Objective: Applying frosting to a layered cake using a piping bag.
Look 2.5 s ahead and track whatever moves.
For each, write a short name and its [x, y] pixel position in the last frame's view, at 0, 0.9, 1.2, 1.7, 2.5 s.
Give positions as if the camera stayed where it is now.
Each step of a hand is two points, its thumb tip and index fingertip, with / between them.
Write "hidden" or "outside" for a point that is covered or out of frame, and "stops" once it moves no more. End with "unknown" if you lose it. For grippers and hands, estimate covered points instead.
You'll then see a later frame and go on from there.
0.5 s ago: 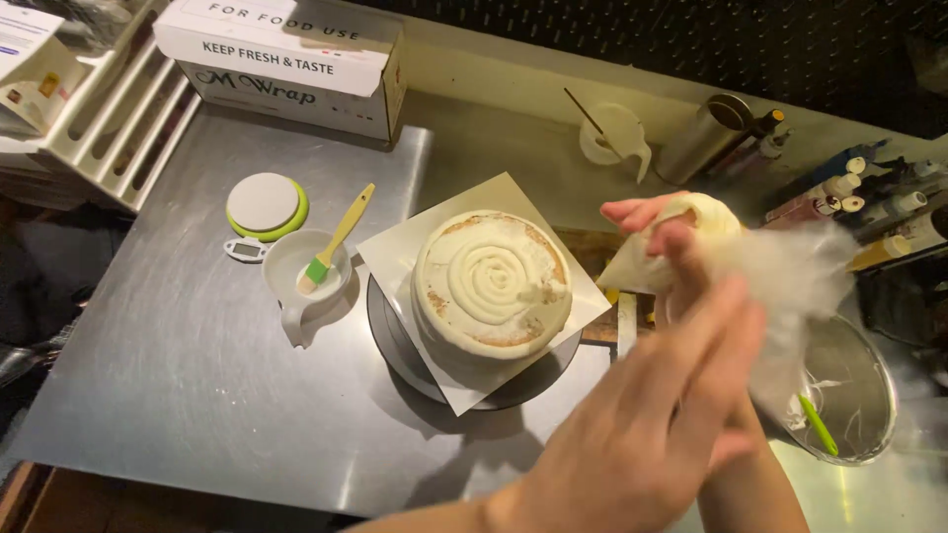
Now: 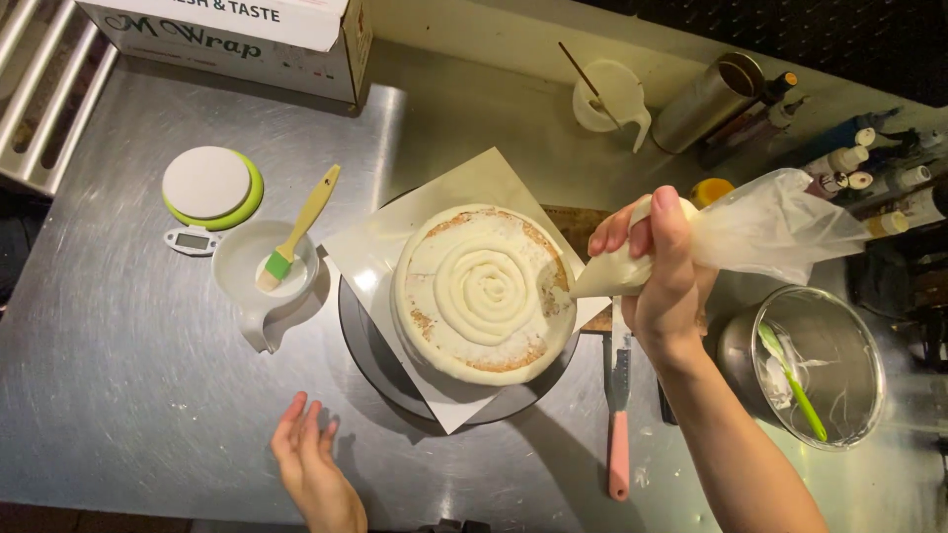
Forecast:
piping bag of white frosting: [704, 237] [562, 134] [504, 139] [466, 191] [607, 291]
left hand: [305, 424]/[299, 403] [341, 399]/[351, 376] stops
right hand: [668, 194]/[647, 246] [537, 93]/[529, 147] [471, 98]/[470, 159] [424, 155]/[434, 220] [566, 256]/[570, 323]

